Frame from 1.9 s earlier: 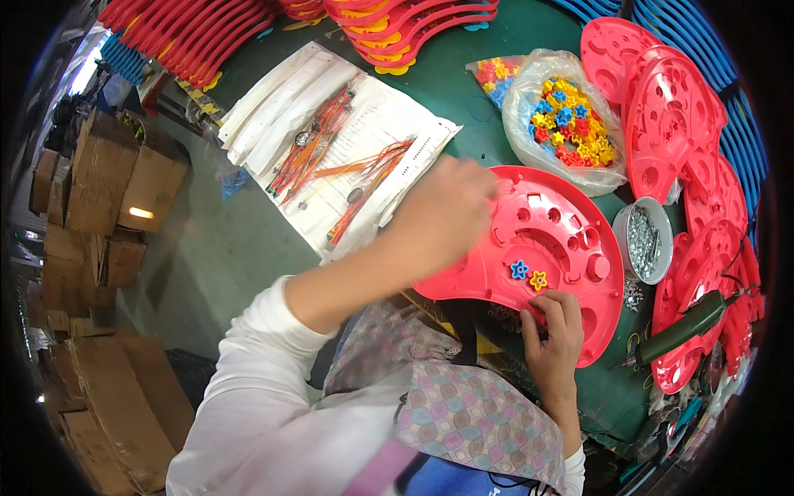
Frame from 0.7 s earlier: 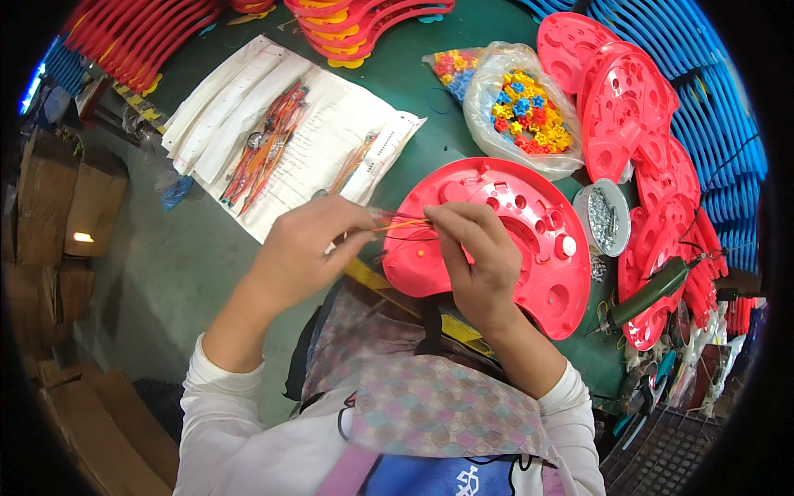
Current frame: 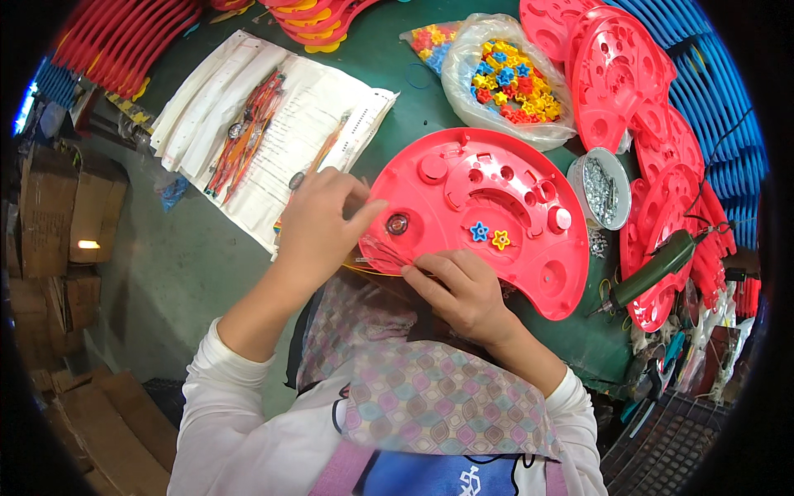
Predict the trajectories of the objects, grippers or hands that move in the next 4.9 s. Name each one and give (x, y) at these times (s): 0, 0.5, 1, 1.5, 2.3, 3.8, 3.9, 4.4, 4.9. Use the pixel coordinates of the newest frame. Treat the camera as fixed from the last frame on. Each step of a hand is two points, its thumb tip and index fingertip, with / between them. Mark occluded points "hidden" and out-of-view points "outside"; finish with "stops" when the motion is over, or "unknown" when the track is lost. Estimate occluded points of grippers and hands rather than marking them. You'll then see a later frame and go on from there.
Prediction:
wire harness with circuit board and small speaker: (378, 250) (425, 194) (498, 227) (490, 239) (503, 231) stops
green electric screwdriver: (653, 270) (653, 270) (653, 270) (663, 271) (618, 332) (637, 241) (637, 240) (644, 233) (644, 241)
left hand: (379, 204)/(357, 203) (443, 183)/(425, 192) (486, 235)/(487, 220) (473, 241)/(479, 229) (485, 231)/(489, 220) (491, 246)/(497, 236) (491, 245)/(495, 235) (496, 239)/(501, 231) (487, 238)/(495, 224)
right hand: (425, 293)/(409, 269) (422, 295)/(405, 268) (654, 280)/(675, 279) (648, 280)/(668, 279) (602, 374)/(594, 262) (654, 332)/(633, 202) (653, 332)/(633, 202) (652, 326)/(628, 196) (636, 326)/(613, 195)

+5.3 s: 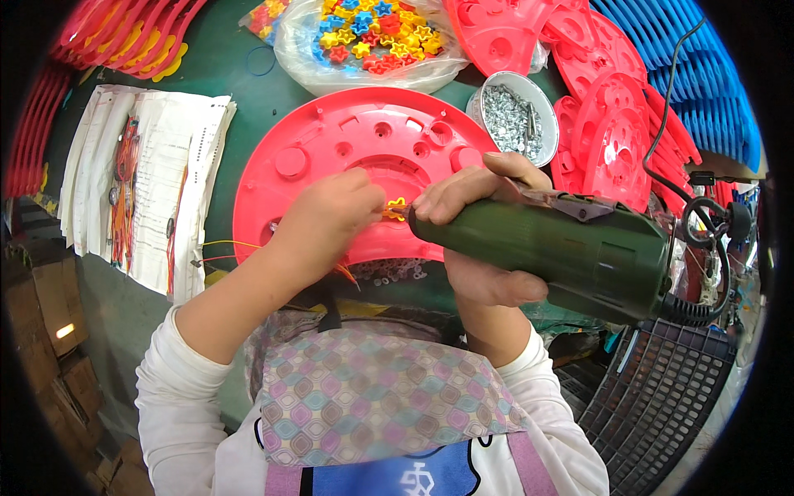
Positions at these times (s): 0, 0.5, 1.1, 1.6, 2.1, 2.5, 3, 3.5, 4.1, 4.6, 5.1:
wire harness with circuit board and small speaker: (390, 212) (392, 209) (266, 240) (404, 210) (407, 209) (407, 205) (396, 199) (381, 197) stops
green electric screwdriver: (546, 246) (556, 245) (578, 257) (577, 256) (557, 219) (571, 289) (505, 337) (558, 306) (558, 301) (545, 328) (477, 306)
left hand: (376, 217)/(370, 210) (379, 214)/(391, 198) (412, 217)/(433, 194) (412, 214)/(425, 187) (405, 219)/(404, 207) (407, 214)/(403, 200) (402, 216)/(400, 191) (376, 268)/(382, 256) (382, 280)/(382, 263) (366, 277)/(376, 264) (318, 250)/(319, 241)
right hand: (542, 312)/(486, 140) (571, 333)/(512, 137) (591, 347)/(558, 161) (586, 343)/(552, 161) (557, 268)/(483, 127) (599, 372)/(547, 201) (481, 388)/(478, 240) (604, 358)/(568, 230) (606, 352)/(562, 220) (563, 395)/(533, 236) (395, 319)/(436, 205)

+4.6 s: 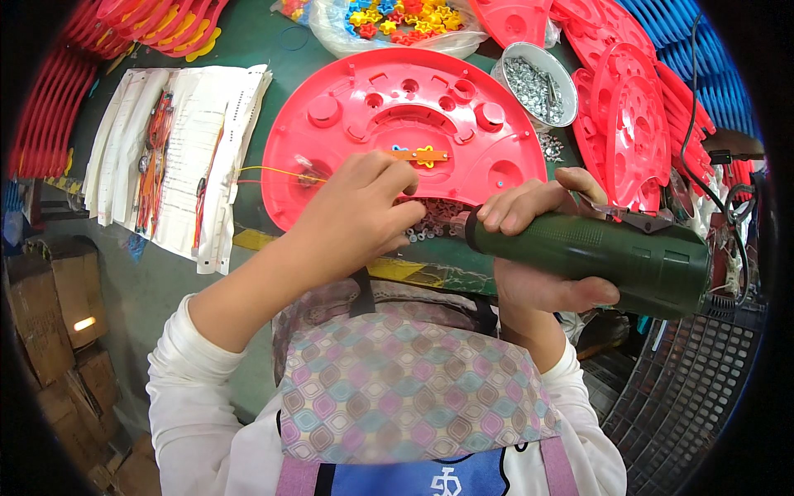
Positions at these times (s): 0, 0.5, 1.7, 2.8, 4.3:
red crescent-shaped plastic toy housing: (404, 134) (397, 127) (390, 120) (393, 144) (393, 144)
wire harness with circuit board and small speaker: (417, 156) (417, 156) (417, 156) (417, 156) (389, 151)
green electric screwdriver: (591, 253) (521, 224) (577, 184) (474, 70) (548, 110)
left hand: (400, 235)/(411, 217) (351, 208)/(353, 199) (388, 181)/(391, 172) (370, 147)/(381, 117) (358, 173)/(344, 150)
right hand: (617, 333)/(565, 161) (438, 233)/(470, 136) (633, 242)/(538, 78) (390, 110)/(371, 56) (557, 109)/(511, 57)

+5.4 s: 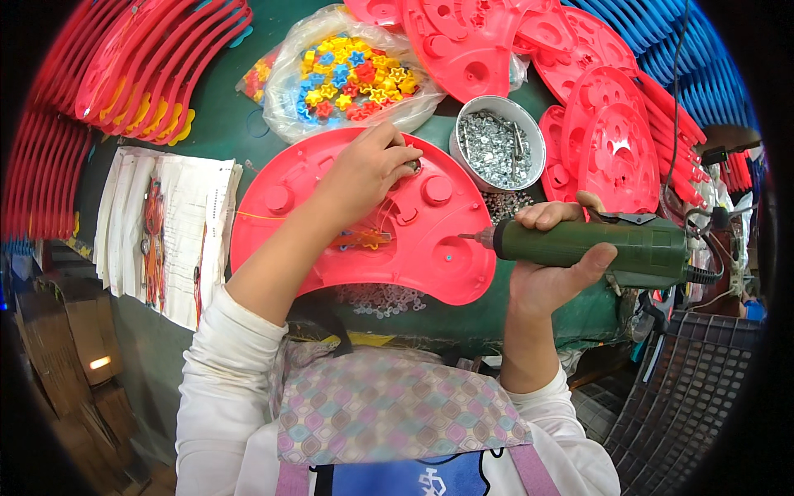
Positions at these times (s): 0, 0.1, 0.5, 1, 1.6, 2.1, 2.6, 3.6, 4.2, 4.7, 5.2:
wire harness with circuit board and small speaker: (362, 236) (362, 235) (364, 243) (308, 218) stops
green electric screwdriver: (591, 247) (598, 248) (621, 258) (599, 252) (601, 283) (598, 297) (590, 310) (559, 300) (525, 323) (311, 291) (276, 263)
left hand: (407, 172)/(415, 153) (406, 174)/(415, 157) (412, 186)/(410, 170) (433, 222)/(436, 212) (451, 263)/(456, 248) (448, 268)/(448, 260) (433, 271)/(439, 262) (423, 275)/(439, 263) (386, 286)/(381, 275) (291, 280)/(287, 268) (256, 280)/(254, 261)
right hand: (617, 257)/(577, 188) (629, 254)/(587, 191) (644, 266)/(614, 204) (610, 263)/(583, 197) (640, 327)/(610, 221) (623, 360)/(595, 230) (598, 380)/(577, 241) (529, 353)/(487, 245) (589, 411)/(524, 226) (385, 397)/(274, 199) (300, 332)/(257, 198)

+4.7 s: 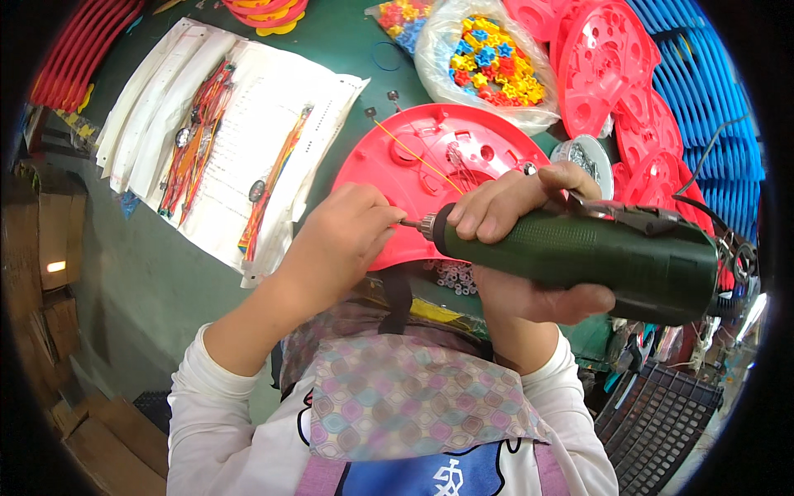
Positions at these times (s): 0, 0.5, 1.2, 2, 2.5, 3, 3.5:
green electric screwdriver: (577, 254) (511, 215) (520, 234) (530, 244) (534, 246) (511, 232) (491, 218)
left hand: (391, 232)/(397, 218) (343, 220)/(353, 198) (354, 223)/(356, 218) (362, 233)/(365, 220) (366, 238)/(362, 225) (352, 230)/(347, 224) (357, 227)/(350, 218)
right hand: (612, 348)/(554, 158) (539, 292)/(466, 136) (574, 333)/(494, 142) (595, 341)/(507, 142) (598, 348)/(508, 144) (537, 306)/(466, 148) (463, 270)/(409, 151)

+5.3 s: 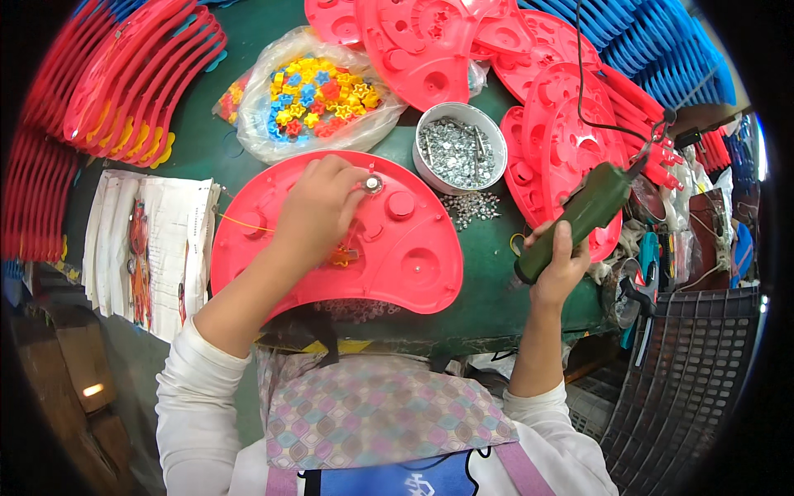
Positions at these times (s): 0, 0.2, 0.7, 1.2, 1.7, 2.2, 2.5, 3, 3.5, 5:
green electric screwdriver: (574, 222) (589, 178) (579, 171) (586, 172) (599, 155) (580, 166) (547, 160) (523, 162) (513, 164) (480, 153)
left hand: (356, 192)/(357, 181) (429, 156)/(435, 148) (441, 172)/(443, 175) (454, 178)/(454, 169) (453, 152)/(456, 143) (411, 180)/(420, 165) (395, 192)/(402, 176) (375, 199)/(380, 179) (368, 200)/(360, 190) (355, 209)/(346, 196)
right hand: (559, 222)/(558, 210) (604, 168)/(577, 137) (596, 171)/(551, 122) (611, 183)/(560, 116) (634, 164)/(578, 94) (623, 184)/(550, 99) (586, 179)/(501, 96) (577, 196)/(485, 93) (524, 177)/(468, 107) (520, 183)/(436, 101)

